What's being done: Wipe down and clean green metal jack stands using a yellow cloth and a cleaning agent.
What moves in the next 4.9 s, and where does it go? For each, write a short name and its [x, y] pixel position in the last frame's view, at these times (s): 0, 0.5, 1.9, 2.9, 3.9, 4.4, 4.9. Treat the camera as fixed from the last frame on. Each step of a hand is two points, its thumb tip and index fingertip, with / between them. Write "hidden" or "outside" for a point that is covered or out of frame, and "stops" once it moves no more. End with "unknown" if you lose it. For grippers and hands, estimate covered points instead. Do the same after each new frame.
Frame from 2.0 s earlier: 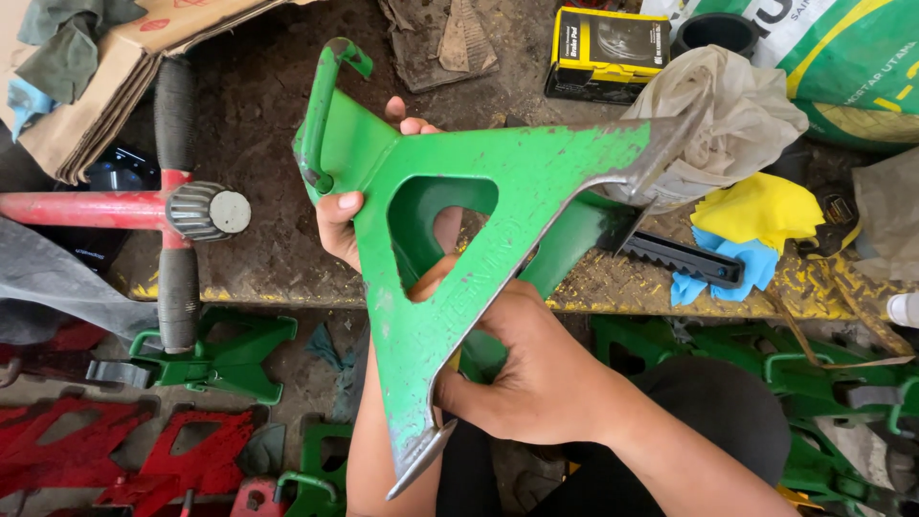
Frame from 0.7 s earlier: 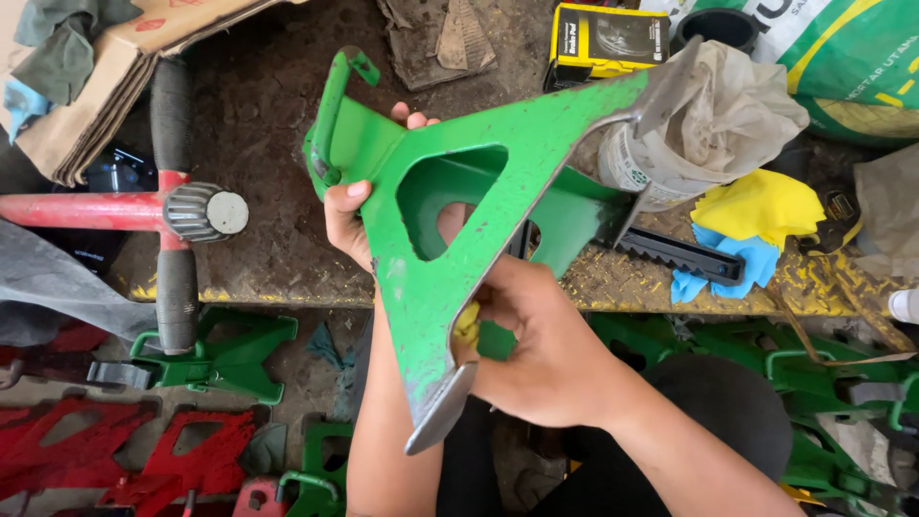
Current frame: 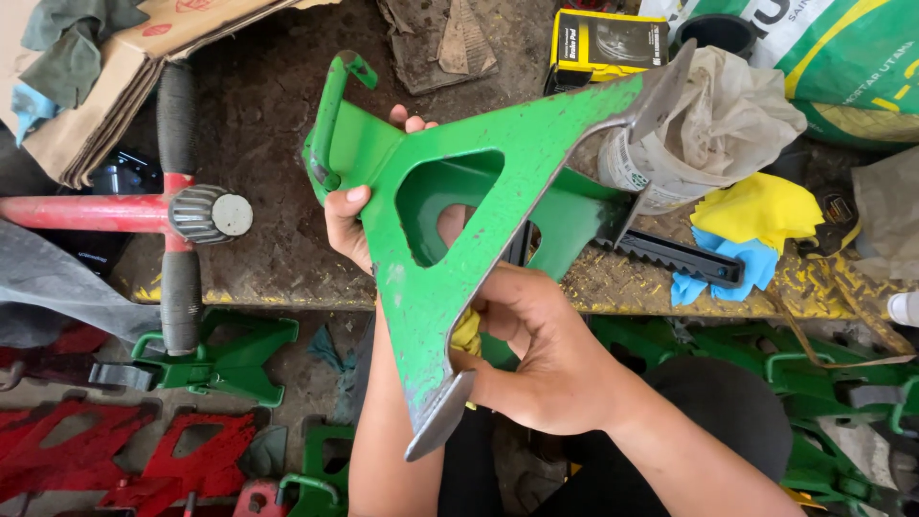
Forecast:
small yellow wiping cloth: [467, 333] [483, 314] [494, 312] [480, 312] [471, 356] [466, 381] [463, 381]
left hand: [356, 190]/[400, 110] [368, 184]/[408, 114] [378, 178]/[415, 114] [399, 164]/[426, 128] [364, 189]/[411, 110] stops
right hand: [447, 375]/[423, 313] [458, 359]/[440, 276] [462, 352]/[443, 285] [512, 280]/[494, 221] [455, 356]/[436, 300] [454, 358]/[438, 304] [448, 360]/[434, 314]

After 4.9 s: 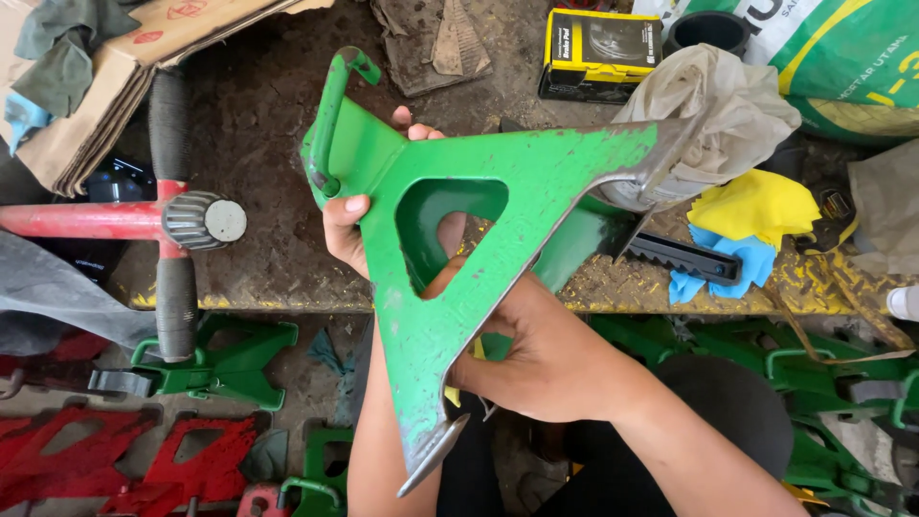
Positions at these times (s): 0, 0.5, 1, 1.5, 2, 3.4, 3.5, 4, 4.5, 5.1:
green metal jack stand base: [454, 230] [454, 232] [462, 232] [484, 242] [468, 248] [463, 246] [462, 246] [455, 245] [458, 247] [454, 232]
small yellow wiping cloth: [457, 385] [460, 387] [462, 357] [464, 331] [466, 308] [461, 285] [459, 287] [455, 273] [454, 303] [444, 284]
left hand: [355, 195]/[403, 120] [359, 195]/[405, 120] [370, 192]/[413, 110] [398, 196]/[441, 115] [379, 208]/[423, 121] [371, 206]/[413, 119] [369, 209]/[407, 119] [364, 212]/[401, 115] [365, 209]/[399, 120] [358, 199]/[397, 115]
right hand: [442, 364]/[427, 318] [446, 365]/[435, 319] [452, 353]/[437, 318] [447, 352]/[447, 302] [454, 347]/[448, 287] [463, 307]/[460, 246] [459, 318]/[463, 257] [452, 295]/[447, 241] [436, 329]/[438, 302] [458, 334]/[437, 301]

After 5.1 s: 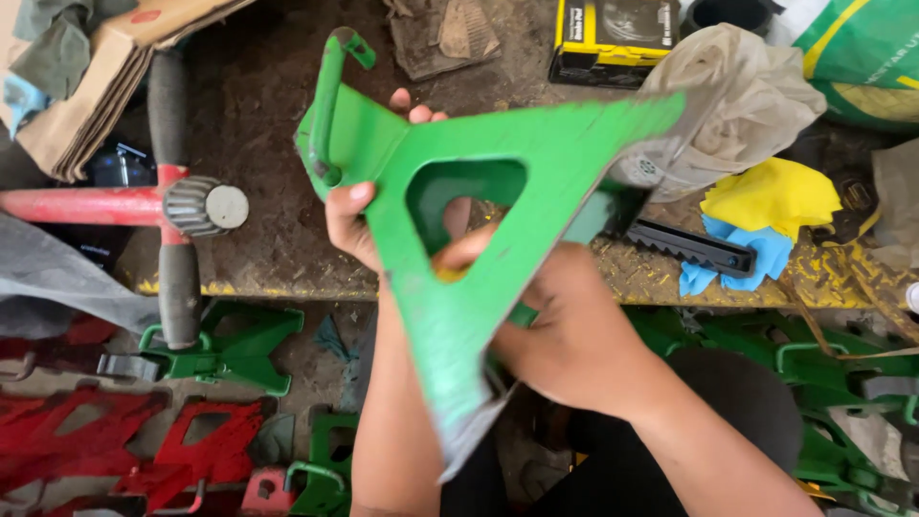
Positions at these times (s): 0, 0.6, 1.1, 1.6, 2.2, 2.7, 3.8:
green metal jack stand base: [459, 218] [460, 211] [437, 213] [462, 205] [438, 189] [440, 182] [411, 190]
small yellow wiping cloth: [449, 271] [649, 188] [572, 225] [577, 223] [574, 264] [531, 225] [498, 173]
left hand: [362, 183]/[402, 96] [365, 186]/[376, 96] [376, 205]/[363, 112] [455, 193]/[397, 114] [471, 202]/[435, 138] [497, 216]/[439, 138] [473, 216]/[394, 153]
right hand: [463, 322]/[442, 288] [660, 187]/[679, 174] [551, 247]/[549, 211] [562, 228]/[560, 199] [557, 253]/[566, 240] [535, 225]/[530, 198] [492, 224]/[483, 170]

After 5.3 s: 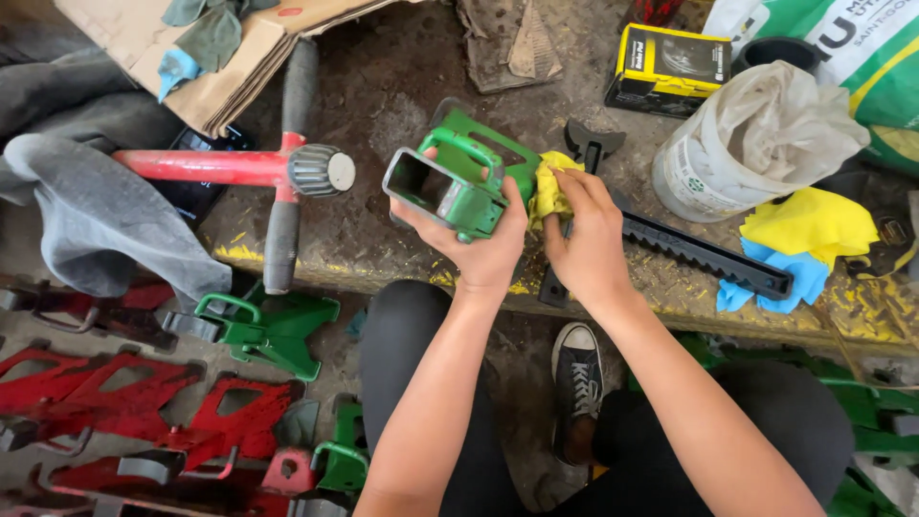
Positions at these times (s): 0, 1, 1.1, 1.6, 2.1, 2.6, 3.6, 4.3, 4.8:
green metal jack stand base: [474, 180] [490, 167] [493, 165] [483, 179] [491, 182] [487, 179] [500, 221] stops
small yellow wiping cloth: [551, 187] [559, 177] [561, 178] [513, 236] [434, 124] [431, 160] [434, 159] [426, 175] [420, 186]
left hand: [507, 178]/[403, 172] [545, 149]/[454, 116] [546, 147]/[455, 115] [533, 227]/[520, 200] [448, 155]/[439, 132] [467, 198]/[426, 165] [444, 171]/[429, 161] unknown
right hand: [553, 217]/[557, 166] [539, 232]/[546, 185] [544, 230]/[546, 182] [520, 242]/[527, 221] [533, 126]/[561, 78] [543, 161]/[550, 119] unknown

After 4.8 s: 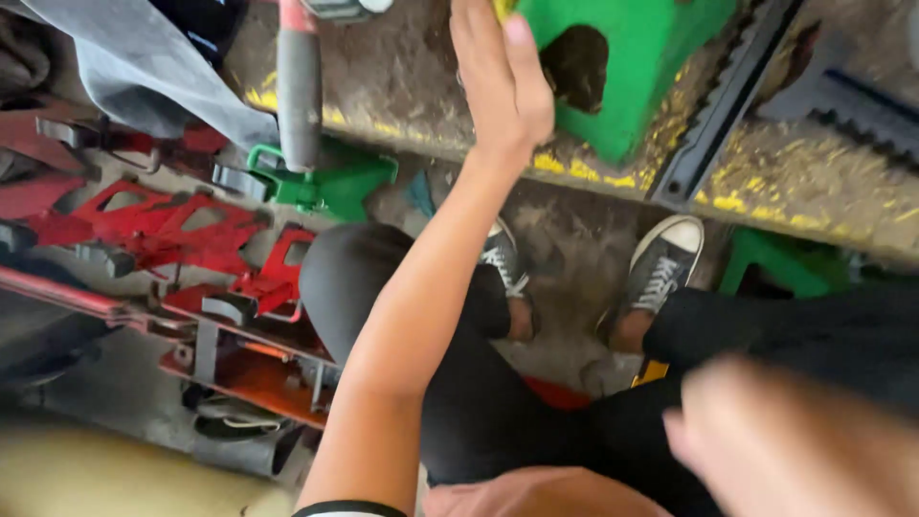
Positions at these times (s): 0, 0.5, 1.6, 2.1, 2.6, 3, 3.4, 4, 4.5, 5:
green metal jack stand base: [617, 65] [617, 65] outside outside outside outside outside outside outside outside
small yellow wiping cloth: [504, 9] [498, 5] hidden outside outside outside outside outside outside outside
left hand: [526, 23]/outside [558, 42]/outside outside outside outside [767, 28]/outside [750, 31]/outside [736, 38]/outside [761, 83]/outside [736, 28]/outside
right hand: [628, 352]/[665, 297] [653, 191]/[703, 134] [671, 9]/outside outside outside outside outside outside outside outside

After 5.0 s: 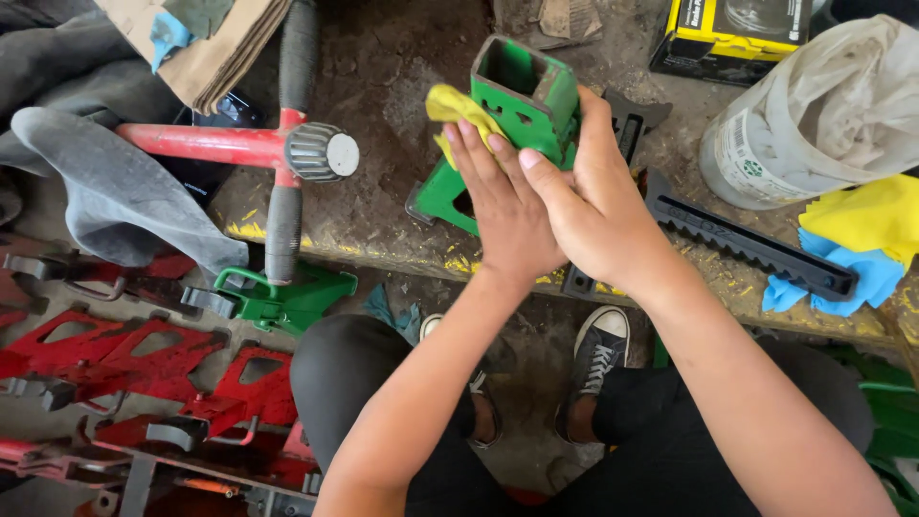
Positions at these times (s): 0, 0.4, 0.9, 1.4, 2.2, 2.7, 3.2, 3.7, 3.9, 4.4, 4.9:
small yellow wiping cloth: [459, 118] [451, 121] [448, 139] [454, 108] [459, 110] [458, 110] [457, 108] [457, 109] [457, 108] [472, 111] [471, 109]
left hand: [575, 178]/[491, 138] [575, 172]/[467, 136] [568, 175]/[463, 149] [562, 159]/[453, 117] [572, 162]/[454, 116] [574, 161]/[454, 115] [563, 158]/[455, 114] [573, 163]/[455, 115] [566, 161]/[457, 115] [576, 160]/[463, 102] [580, 159]/[462, 100]
right hand: [532, 160]/[559, 86] [516, 163]/[556, 85] [512, 165]/[558, 84] [512, 161]/[554, 90] [525, 156]/[550, 98] [530, 159]/[550, 98] [509, 158]/[547, 96] [519, 157]/[547, 98] [516, 159]/[545, 96] stops

